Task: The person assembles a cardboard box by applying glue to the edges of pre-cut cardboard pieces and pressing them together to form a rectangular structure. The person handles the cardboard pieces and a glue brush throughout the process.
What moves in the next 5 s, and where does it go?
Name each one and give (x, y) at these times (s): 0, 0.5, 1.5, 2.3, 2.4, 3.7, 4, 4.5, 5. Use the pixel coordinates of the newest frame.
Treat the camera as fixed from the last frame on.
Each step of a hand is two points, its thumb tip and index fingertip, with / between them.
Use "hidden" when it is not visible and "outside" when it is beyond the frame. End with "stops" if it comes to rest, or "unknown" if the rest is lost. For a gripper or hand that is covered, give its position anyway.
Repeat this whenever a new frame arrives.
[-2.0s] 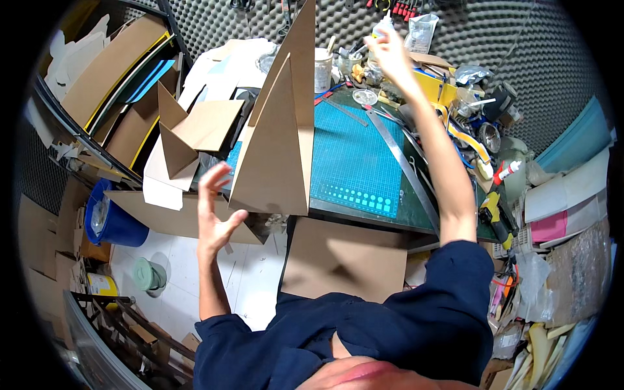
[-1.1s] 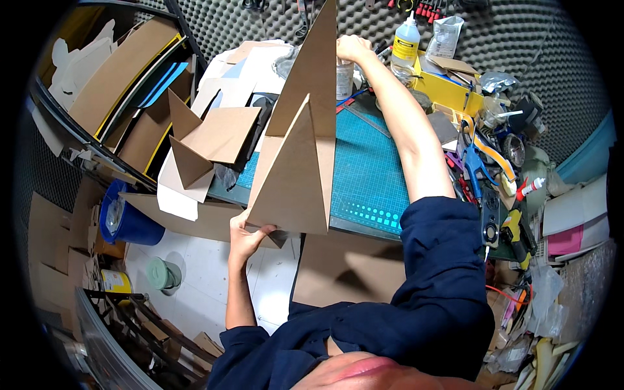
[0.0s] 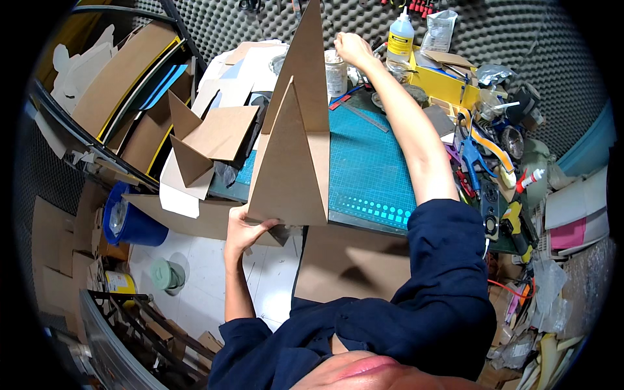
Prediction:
three-panel cardboard structure with triangular sides: (294, 139) (301, 156) (332, 143) (346, 136) (343, 135) (349, 141) stops
glue-caked brush with wooden handle: (336, 51) (360, 39) (479, 107) (465, 191) (460, 191) (321, 280) (313, 282) (304, 292) (314, 282)
left hand: (275, 221)/(271, 211) (277, 210)/(274, 205) (354, 208)/(343, 194) (311, 226)/(312, 214) (311, 229)/(310, 216) (328, 244)/(326, 223) (331, 240)/(325, 222) stops
right hand: (336, 41)/(339, 44) (377, 32)/(374, 38) (510, 138)/(494, 125) (505, 229)/(499, 198) (503, 231)/(497, 201) (337, 293)/(343, 291) (321, 295)/(322, 294) (313, 303)/(314, 302) (323, 294)/(327, 294)

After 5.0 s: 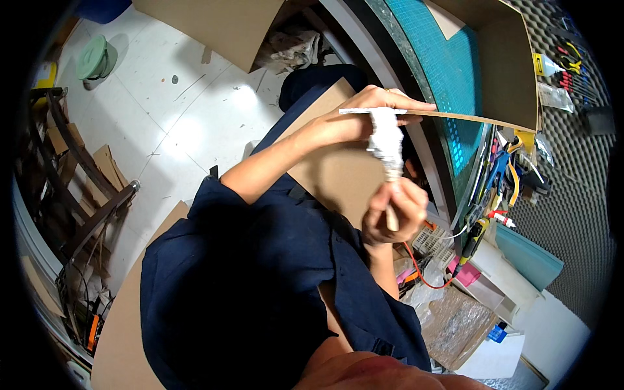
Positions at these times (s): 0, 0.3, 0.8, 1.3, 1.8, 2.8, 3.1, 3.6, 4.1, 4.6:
three-panel cardboard structure with triangular sides: (500, 78) (503, 81) (511, 86) (520, 96) (520, 95) (519, 95) (521, 96) (522, 101) (523, 103) (526, 104)
glue-caked brush with wooden handle: (390, 164) (357, 163) (474, 174) (463, 169) (460, 164) (463, 158) (493, 156) (469, 160) (531, 169) (528, 182)
left hand: (407, 125)/(433, 109) (413, 126)/(434, 110) (362, 122)/(376, 104) (399, 126)/(410, 103) (398, 117)/(401, 107) (392, 116)/(399, 103) (387, 115)/(396, 103) (381, 113)/(390, 101) (381, 114)/(390, 101) (375, 106)/(384, 93)
right hand: (380, 183)/(395, 190) (354, 185)/(370, 188) (464, 194)/(474, 202) (453, 185)/(468, 193) (442, 182)/(460, 185) (441, 178)/(456, 181) (474, 174)/(490, 180) (468, 176)/(487, 180) (521, 186)/(528, 191) (528, 207)/(533, 200)

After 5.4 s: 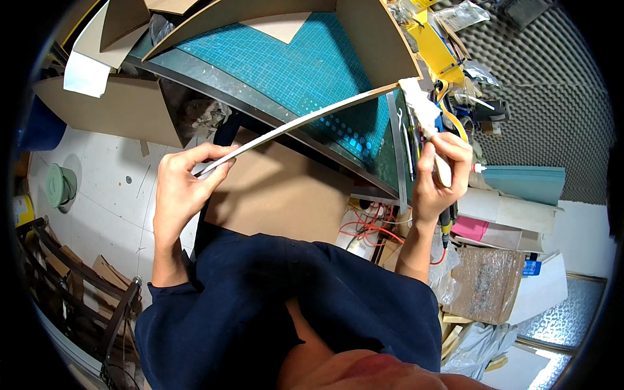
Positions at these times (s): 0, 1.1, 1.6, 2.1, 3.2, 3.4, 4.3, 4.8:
three-panel cardboard structure with triangular sides: (375, 51) (384, 53) (397, 58) (406, 61) (406, 61) (406, 61) (374, 31) (403, 84)
glue-caked brush with wooden handle: (427, 122) (433, 117) (448, 115) (470, 118) (483, 89) (475, 63) outside (417, 4)
left hand: (225, 164)/(230, 148) (225, 162)/(230, 145) (231, 163)/(233, 144) (283, 144)/(286, 108) (314, 137)/(325, 99) (338, 110)/(348, 84) (267, 271)/(273, 253) (233, 191)/(228, 188)
right hand: (423, 146)/(435, 141) (436, 135)/(446, 135) (449, 136)/(457, 136) (462, 136)/(470, 138) (480, 112)/(479, 101) (477, 84)/(473, 71) (386, 7)/(405, 5) (403, 39)/(416, 31)

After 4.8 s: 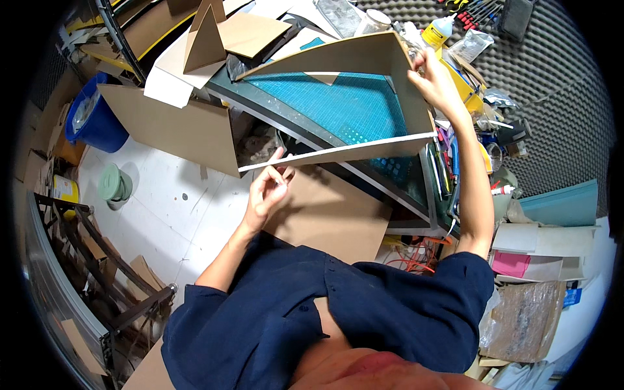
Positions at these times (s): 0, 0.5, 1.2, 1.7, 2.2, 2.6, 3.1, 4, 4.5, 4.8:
three-panel cardboard structure with triangular sides: (408, 102) (388, 152) (408, 151) (408, 151) (408, 151) (408, 151) (398, 159) (402, 167) (404, 167) (408, 165)
glue-caked brush with wooden handle: (416, 42) (446, 81) (480, 124) (479, 131) (483, 131) (482, 145) (471, 168) (427, 167) (403, 198) (423, 176)
left hand: (285, 188)/(281, 187) (248, 113)/(254, 114) (381, 181)/(384, 148) (386, 190)/(389, 140) (414, 166)/(398, 124) (327, 93)/(329, 102) (345, 204)/(337, 184) (342, 214)/(350, 203) stops
right hand: (411, 73)/(421, 64) (422, 109)/(435, 103) (451, 138)/(460, 137) (448, 152)/(461, 148) (451, 156)/(463, 150) (478, 172)/(482, 163) (486, 195)/(489, 183) (448, 193)/(455, 181) (434, 200)/(446, 200) (453, 177)/(459, 185)

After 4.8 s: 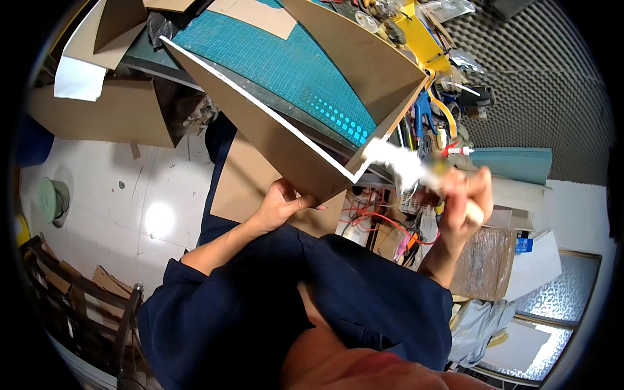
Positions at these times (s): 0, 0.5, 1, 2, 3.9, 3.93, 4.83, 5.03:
three-panel cardboard structure with triangular sides: (375, 132) (377, 139) (372, 141) (361, 139) (366, 140) (366, 141) (356, 140) (354, 147)
glue-caked brush with wooden handle: (417, 173) (452, 139) (449, 140) (437, 142) outside outside (484, 70) (466, 114)
left hand: (312, 198)/(318, 183) (312, 202)/(321, 187) (308, 204)/(318, 190) (304, 203)/(310, 194) (308, 204)/(303, 196) (308, 204)/(302, 196) (305, 202)/(312, 191) (301, 209)/(305, 193)
right hand: (454, 182)/(455, 186) (480, 156)/(472, 157) (478, 167)/(472, 155) (454, 162)/(459, 155) outside outside (509, 90)/(499, 86) (483, 131)/(485, 128)

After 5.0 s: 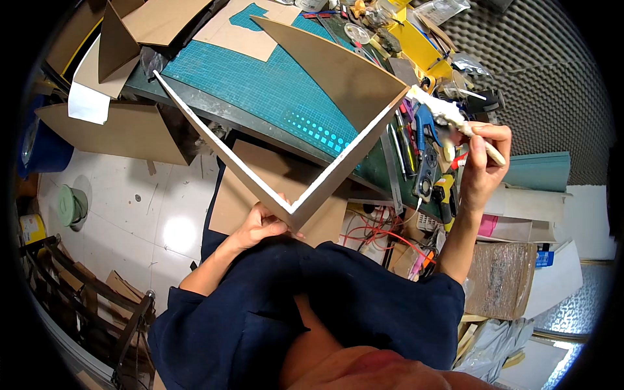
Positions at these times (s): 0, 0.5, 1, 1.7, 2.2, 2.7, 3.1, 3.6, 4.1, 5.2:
three-panel cardboard structure with triangular sides: (346, 164) (342, 165) (341, 163) (341, 164) (338, 164) (328, 159) (327, 180) (254, 133) (255, 150) (260, 121)
glue-caked brush with wooden handle: (452, 117) (429, 128) (441, 110) (426, 136) (428, 156) (396, 38) (434, 105) (401, 158) (375, 157) (374, 169)
left hand: (284, 227)/(292, 211) (285, 230)/(288, 217) (286, 229)/(283, 220) (286, 228)/(288, 216) (282, 229)/(290, 206) (300, 225)/(272, 177) (269, 240)/(256, 167) (175, 105)/(180, 97) (243, 123)/(226, 69) (277, 148)/(261, 91)
right hand: (474, 135)/(478, 131) (454, 134)/(459, 129) (458, 117)/(460, 114) (447, 148)/(453, 143) (461, 177)/(469, 162) (417, 60)/(412, 53) (452, 133)/(446, 123) (398, 190)/(404, 178) (367, 200)/(380, 185) (371, 196)/(378, 188)

